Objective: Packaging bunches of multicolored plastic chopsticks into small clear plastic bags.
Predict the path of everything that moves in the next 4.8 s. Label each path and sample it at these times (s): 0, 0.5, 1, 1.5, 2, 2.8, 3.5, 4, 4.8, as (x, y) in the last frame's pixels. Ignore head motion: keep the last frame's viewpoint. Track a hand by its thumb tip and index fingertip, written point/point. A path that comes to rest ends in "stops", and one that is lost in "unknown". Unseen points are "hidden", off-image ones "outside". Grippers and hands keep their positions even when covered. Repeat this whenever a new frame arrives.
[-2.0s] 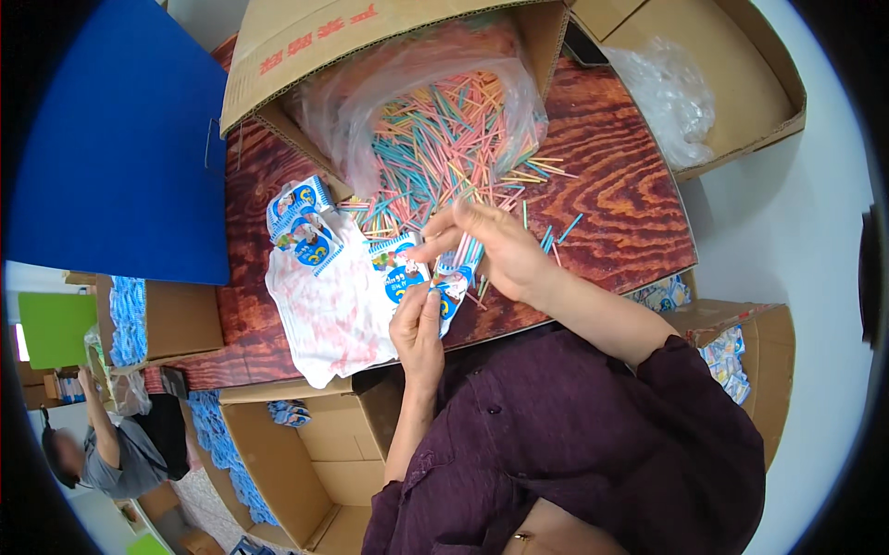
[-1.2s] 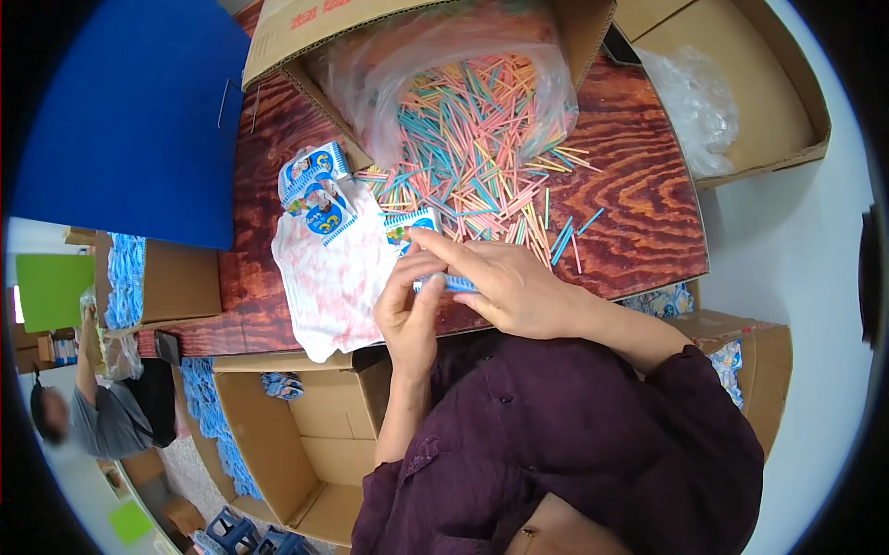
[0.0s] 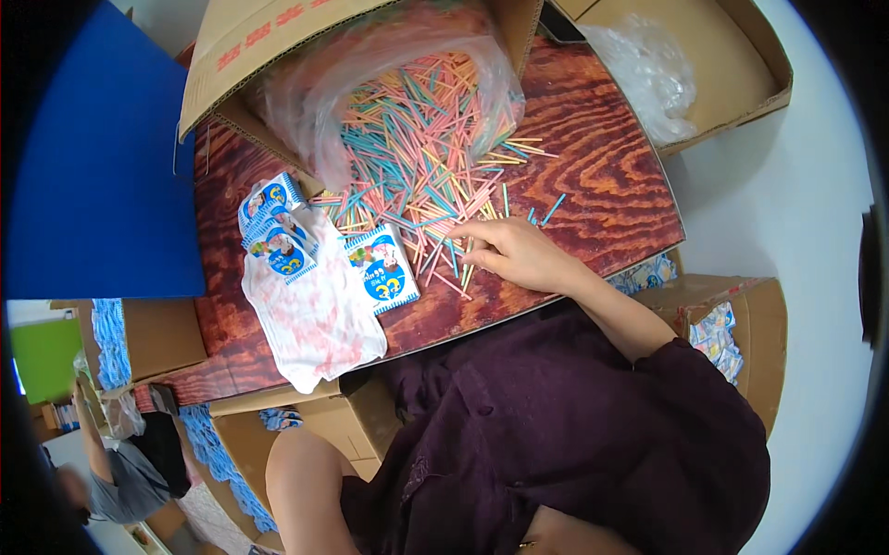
small blue and white printed bag: (381, 269) (381, 269) (379, 266) (392, 296) (401, 291) (388, 298) (382, 301) (375, 303) (366, 303)
right hand: (468, 260)/(455, 235) (472, 260)/(462, 236) (451, 266)/(439, 239) (398, 281)/(401, 282) (397, 275)/(402, 270) (430, 205)/(441, 204) (416, 179)/(421, 167) (418, 166)/(408, 144) (394, 184)/(412, 172)

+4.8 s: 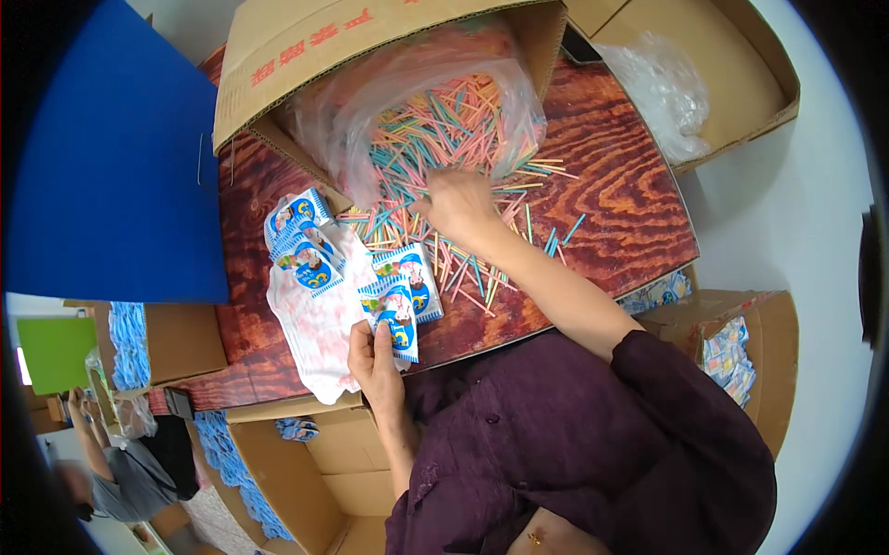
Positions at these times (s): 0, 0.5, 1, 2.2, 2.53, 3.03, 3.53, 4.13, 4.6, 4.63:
small blue and white printed bag: (392, 318) (389, 324) (397, 318) (393, 252) (402, 250) (396, 279) (406, 283) (398, 291) (407, 292) (407, 292)
bunch of multicolored plastic sticks: (433, 180) (452, 189) (487, 167) (516, 181) (531, 192) (541, 203) (533, 173) (553, 200) (549, 215) (549, 215)
left hand: (383, 324)/(386, 324) (381, 332)/(383, 332) (387, 324)/(389, 325) (396, 257)/(395, 233) (392, 264)/(395, 248) (385, 288)/(385, 270) (395, 294)/(397, 273) (385, 301)/(391, 293) (397, 303)/(400, 291) (397, 303)/(400, 292)
right hand: (421, 202)/(437, 191) (441, 166)/(443, 180) (467, 156)/(458, 162) (483, 187)/(486, 194) (493, 190)/(505, 183) (518, 202)/(521, 191) (515, 169)/(521, 173) (521, 198)/(531, 186) (524, 219)/(519, 200) (526, 218)/(519, 201)

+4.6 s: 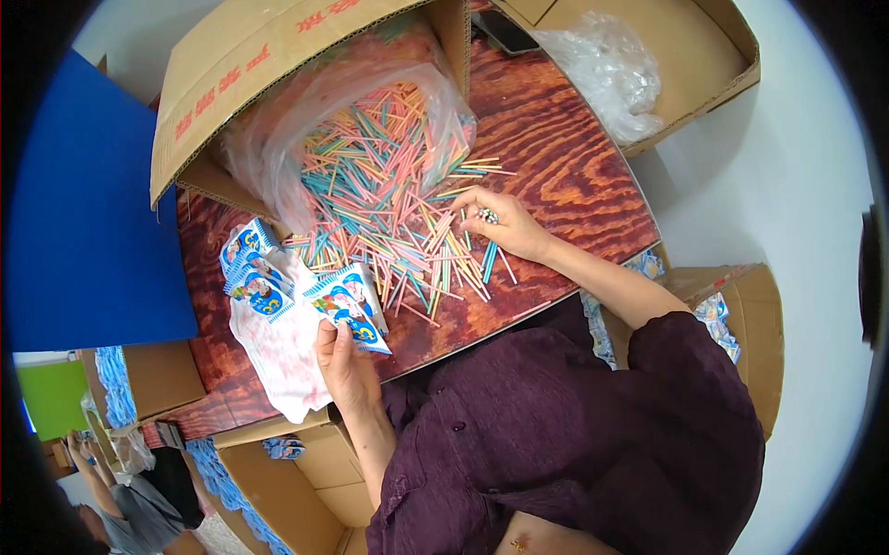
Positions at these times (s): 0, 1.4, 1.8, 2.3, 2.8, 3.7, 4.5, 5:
small blue and white printed bag: (349, 312) (377, 313) (411, 310) (418, 315) (391, 310) (255, 304) stops
bunch of multicolored plastic sticks: (488, 216) (485, 260) (474, 234) (407, 280) (396, 295) hidden hidden hidden
small blue and white printed bag: (360, 284) (360, 284) (360, 284) (360, 284) (360, 284) (360, 284) (346, 315) (353, 322)
left hand: (340, 324)/(342, 312) (368, 321)/(368, 312) (396, 324)/(396, 319) (400, 326)/(399, 320) (384, 328)/(380, 311) (267, 300)/(241, 303) (367, 324)/(359, 323) (349, 328)/(353, 337)
right hand: (463, 223)/(455, 206) (442, 258)/(435, 227) (455, 187)/(416, 203) (379, 227)/(352, 262) (411, 325)/(367, 261) (416, 320)/(393, 307) (364, 295)/(363, 292) (373, 294)/(375, 296)

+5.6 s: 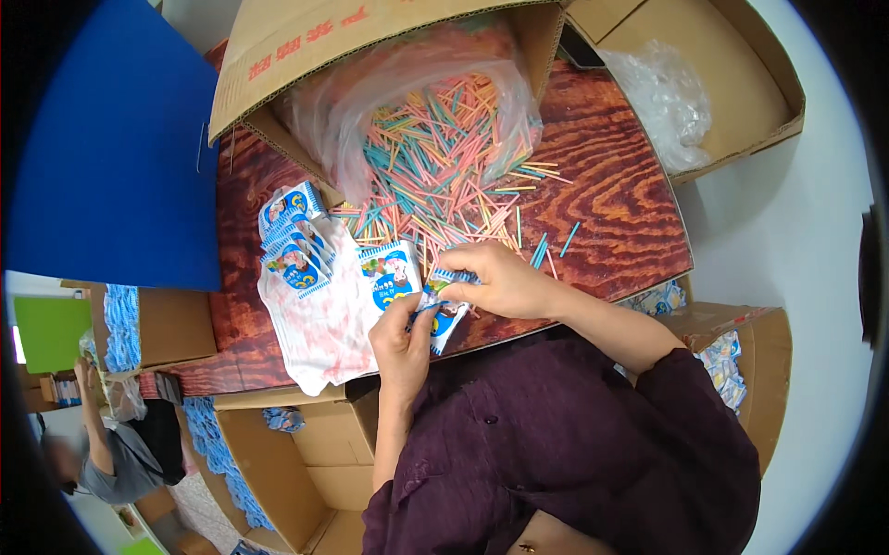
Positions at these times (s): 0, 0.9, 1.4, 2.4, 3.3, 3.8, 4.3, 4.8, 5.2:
small blue and white printed bag: (444, 305) (414, 307) (409, 310) (432, 223) (400, 268) (446, 270) (410, 297) (405, 299) (432, 299)
bunch of multicolored plastic sticks: hidden hidden (450, 117) (483, 210) (474, 192) (510, 192) (527, 208) (527, 217) (527, 230)
left hand: (428, 311)/(425, 310) (404, 314)/(403, 315) (398, 317)/(399, 315) (419, 229)/(430, 226) (388, 273)/(405, 265) (433, 267)/(457, 250) (396, 295)/(421, 288) (393, 298)/(412, 286) (424, 301)/(428, 295)
right hand: (444, 296)/(447, 281) (470, 144)/(461, 128) (440, 137)/(441, 145) (453, 219)/(451, 216) (461, 149)/(456, 170) (482, 188)/(479, 200) (500, 205)/(500, 208) (500, 219)/(503, 219) (500, 221)/(496, 216)

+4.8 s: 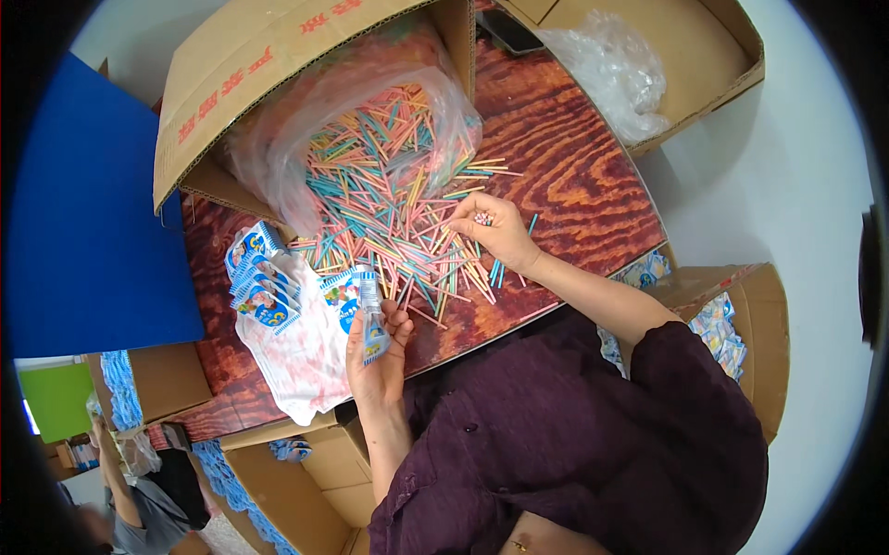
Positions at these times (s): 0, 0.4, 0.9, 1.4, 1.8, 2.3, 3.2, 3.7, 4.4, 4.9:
small blue and white printed bag: (372, 321) (397, 317) (422, 315) (421, 322) (419, 320) (395, 329) (376, 343) (267, 301) (270, 308) (270, 308)
bunch of multicolored plastic sticks: (482, 218) (481, 232) (464, 256) (409, 279) (409, 288) (378, 314) hidden hidden hidden hidden
small blue and white printed bag: (344, 300) (344, 300) (344, 300) (344, 300) (344, 300) (344, 300) (344, 300) (344, 300) (360, 295) (368, 290)
left hand: (358, 321)/(375, 307) (389, 321)/(392, 314) (399, 325)/(400, 318) (399, 326)/(399, 318) (395, 326)/(392, 317) (373, 335)/(368, 320) (351, 336)/(346, 323) (261, 296)/(241, 299) (378, 318)/(375, 314) (370, 303)/(363, 305)
right hand: (454, 225)/(457, 224) (451, 228)/(448, 224) (427, 224)/(414, 228) (382, 225)/(363, 258) (385, 223)/(356, 263) (392, 367)/(340, 284) (386, 335)/(340, 307) (409, 321)/(382, 304) (362, 283)/(355, 268) (385, 280)/(394, 271)

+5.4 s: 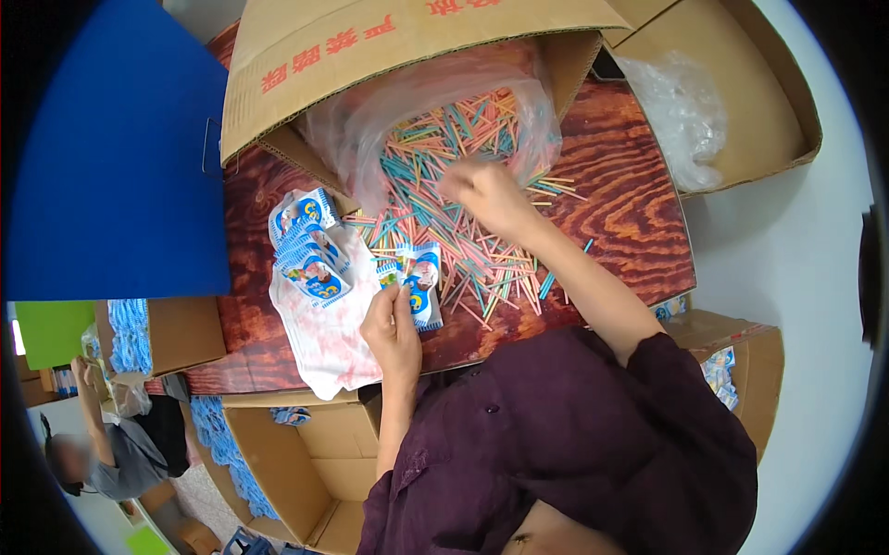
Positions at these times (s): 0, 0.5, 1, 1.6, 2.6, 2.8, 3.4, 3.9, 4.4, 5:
small blue and white printed bag: (420, 277) (413, 286) (411, 284) (433, 219) (509, 223) (503, 221) (438, 229) (579, 261) (479, 231) (418, 263)
bunch of multicolored plastic sticks: hidden (441, 136) (462, 133) (464, 220) (496, 255) (503, 264) (545, 207) (547, 210) (550, 214) (543, 226)
left hand: (404, 293)/(402, 290) (402, 295)/(402, 288) (399, 289)/(398, 281) (422, 222)/(428, 213) (485, 225)/(485, 215) (481, 223)/(485, 224) (423, 242)/(430, 239) (537, 257)/(538, 247) (452, 244)/(454, 233) (403, 275)/(407, 270)
right hand: (440, 203)/(447, 201) (434, 151)/(446, 146) (454, 149)/(468, 151) (448, 239)/(456, 243) (470, 239)/(468, 239) (477, 250)/(473, 251) (512, 208)/(516, 216) (500, 243)/(488, 215) (522, 211)/(518, 217) (523, 226)/(514, 221)

